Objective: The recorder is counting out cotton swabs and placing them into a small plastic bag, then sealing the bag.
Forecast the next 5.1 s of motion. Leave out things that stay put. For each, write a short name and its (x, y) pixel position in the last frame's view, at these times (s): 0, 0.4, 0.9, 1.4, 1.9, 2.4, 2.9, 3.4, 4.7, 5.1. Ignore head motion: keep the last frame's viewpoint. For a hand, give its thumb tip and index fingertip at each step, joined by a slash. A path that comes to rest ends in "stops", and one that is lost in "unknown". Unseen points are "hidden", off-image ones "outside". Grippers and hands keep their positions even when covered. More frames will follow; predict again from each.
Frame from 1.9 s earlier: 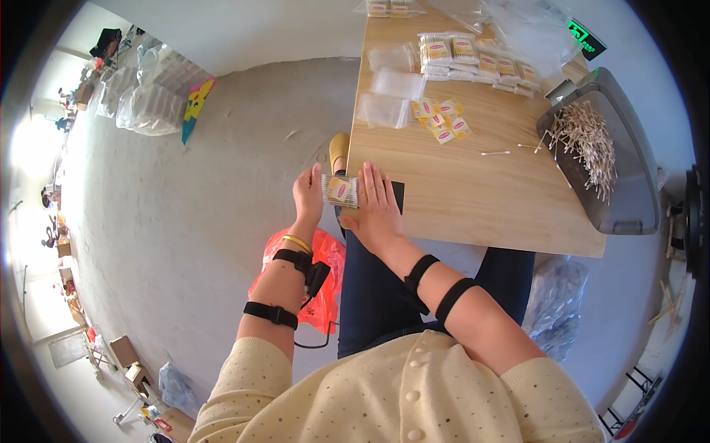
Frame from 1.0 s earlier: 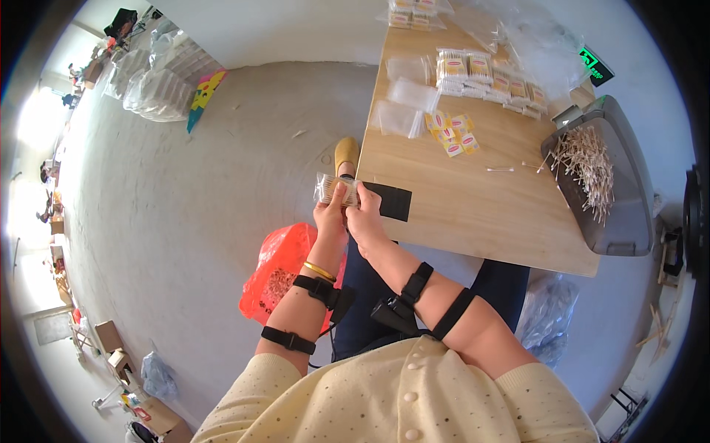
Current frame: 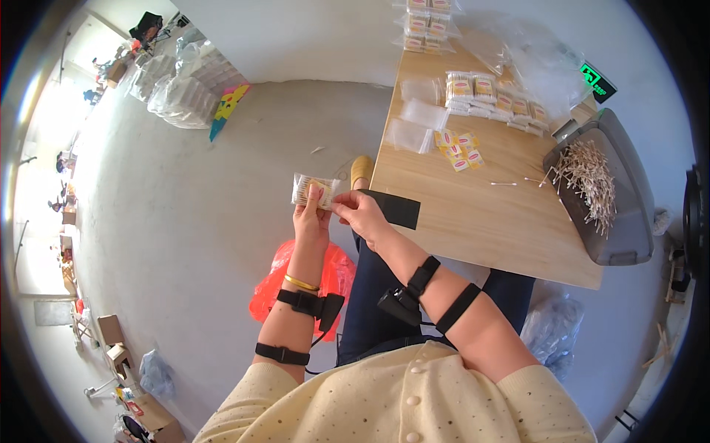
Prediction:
labelled bag of cotton swabs: (315, 192) (340, 193) (385, 211) (419, 232) (420, 215) (454, 203) (502, 234) (512, 240) (482, 231) (493, 228)
left hand: (312, 188)/(316, 183) (331, 186)/(341, 180) (379, 205)/(390, 193) (427, 238)/(431, 212) (434, 218)/(428, 195) (436, 218)/(432, 186) (496, 241)/(498, 211) (510, 231)/(509, 218) (486, 225)/(475, 217) (499, 223)/(490, 207)
right hand: (333, 206)/(333, 203) (367, 191)/(361, 191) (415, 216)/(418, 202) (457, 242)/(452, 228) (457, 235)/(456, 231) (495, 211)/(493, 208) (526, 234)/(527, 226) (523, 235)/(521, 224) (489, 229)/(497, 233) (496, 224)/(501, 224)

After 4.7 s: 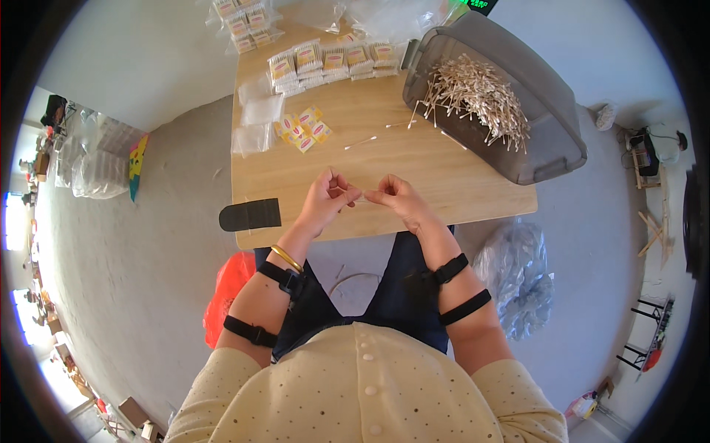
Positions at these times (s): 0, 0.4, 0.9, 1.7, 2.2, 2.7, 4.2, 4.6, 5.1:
labelled bag of cotton swabs: (357, 199) (363, 193) (370, 220) (370, 304) (380, 341) (383, 349) (373, 311) (371, 327) (376, 334)
left hand: (358, 192)/(344, 188) (364, 186)/(355, 172) (370, 245)/(372, 223) (364, 324)/(340, 325) (360, 341)/(355, 346) (361, 349)/(361, 358) (350, 314)/(348, 301) (351, 328)/(354, 322) (353, 335)/(361, 331)
right hand: (364, 194)/(377, 195) (365, 187)/(373, 185) (395, 205)/(394, 202) (381, 294)/(383, 270) (378, 349)/(381, 332) (384, 350)/(387, 334) (374, 331)/(374, 315) (376, 342)/(390, 320) (378, 342)/(382, 329)

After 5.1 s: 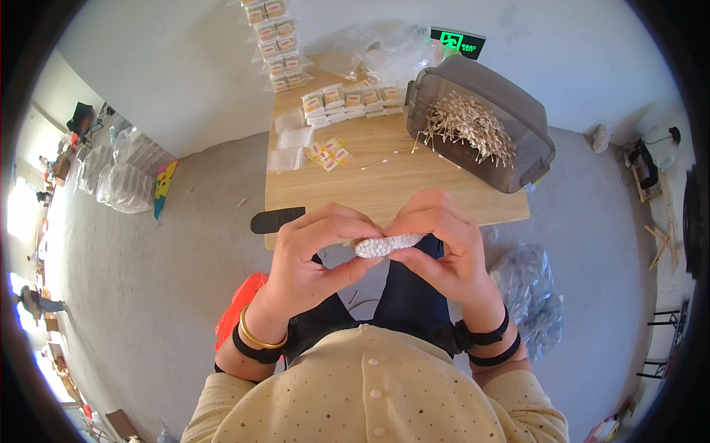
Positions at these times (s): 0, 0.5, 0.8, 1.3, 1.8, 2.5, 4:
labelled bag of cotton swabs: (387, 245) (381, 242) (378, 244) (374, 221) (362, 214) (347, 205) (353, 228)
left hand: (370, 257)/(376, 234) (364, 251)/(372, 228) (372, 262)/(371, 236) (368, 244)/(364, 224) (348, 214)/(346, 191) (316, 183)/(327, 174) (351, 238)/(343, 212)
right hand: (390, 258)/(391, 232) (388, 257)/(387, 228) (389, 261)/(387, 230) (381, 221)/(384, 202) (384, 197)/(385, 191) (368, 188)/(365, 189) (382, 246)/(383, 202)

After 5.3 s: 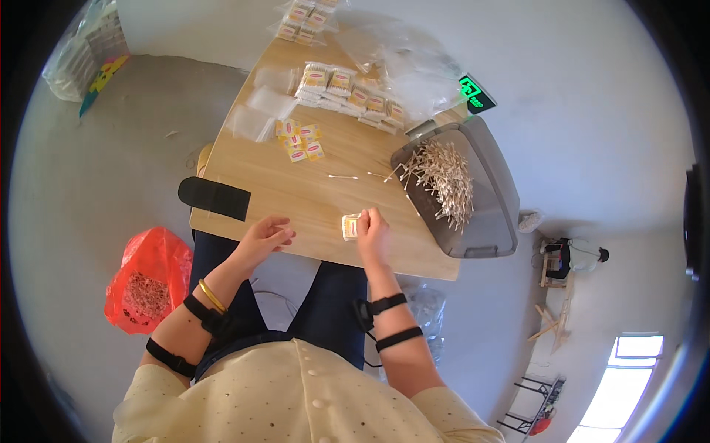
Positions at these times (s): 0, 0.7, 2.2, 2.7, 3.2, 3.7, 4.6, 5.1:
labelled bag of cotton swabs: (354, 226) (354, 222) (352, 229) (374, 112) (362, 91) stops
empty clear zip bag: (251, 124) (251, 124) (251, 124) (251, 124) (251, 124) (239, 124) (286, 209) (255, 249)
left hand: (290, 230)/(291, 220) (303, 230)/(304, 223) (341, 244)/(338, 236) (290, 220)/(286, 213) (232, 139)/(221, 133) (223, 126)/(219, 132) (274, 213)/(271, 213) (272, 254)/(259, 194)
right hand: (363, 210)/(366, 220) (368, 200)/(366, 213) (365, 222)/(350, 218) (368, 121)/(365, 127) (362, 109)/(366, 118) (326, 184)/(323, 187) (268, 220)/(278, 220) (273, 234)/(283, 239)

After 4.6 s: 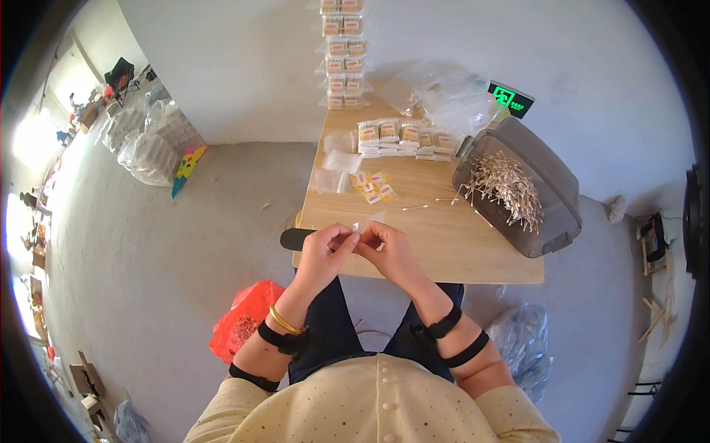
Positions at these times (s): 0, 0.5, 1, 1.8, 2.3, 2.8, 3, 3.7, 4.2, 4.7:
empty clear zip bag: (359, 227) (336, 249) (323, 260) (275, 242) (283, 236) (280, 238) (282, 238) (291, 239) stops
left hand: (356, 238)/(354, 239) (356, 265)/(337, 218) (340, 280)/(337, 236) (284, 256)/(282, 234) (292, 251)/(293, 226) (288, 253)/(288, 228) (289, 254)/(290, 229) (297, 254)/(299, 228) (299, 258)/(300, 228) (395, 253)/(393, 223)
right hand: (353, 245)/(361, 244) (356, 251)/(365, 255) (341, 260)/(348, 263) (369, 259)/(367, 270) (365, 267)/(363, 276) (369, 272)/(368, 282) (370, 273)/(368, 283) (370, 275)/(368, 283) (374, 273)/(372, 280) (442, 217)/(443, 211)

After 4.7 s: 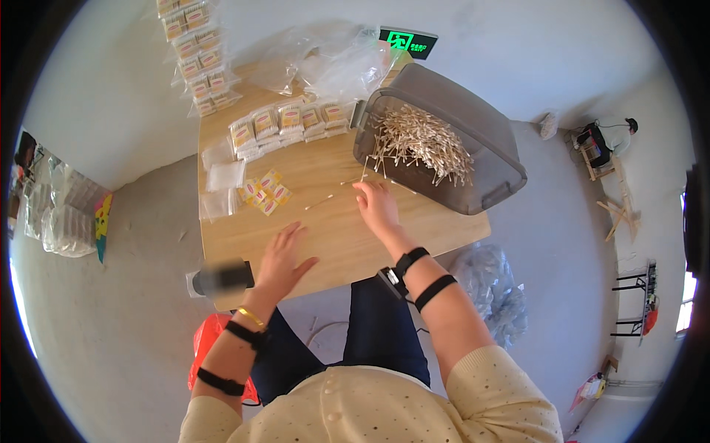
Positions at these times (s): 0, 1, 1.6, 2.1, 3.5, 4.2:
single wooden cotton swab: (318, 203) (341, 229) (341, 237) (341, 241) (341, 251) (342, 250)
small bunch of cotton swabs: (367, 177) (368, 187) (359, 201) (366, 209) (344, 236) (339, 248)
left hand: (314, 260)/(301, 227) (341, 262)/(332, 229) (341, 269)/(334, 237) (340, 271)/(334, 241) (344, 275)/(340, 242) (335, 267)/(328, 237)
right hand: (357, 197)/(355, 190) (373, 198)/(378, 195) (361, 211)/(364, 198) (370, 217)/(374, 215) (352, 238)/(354, 230) (361, 228)/(362, 227)

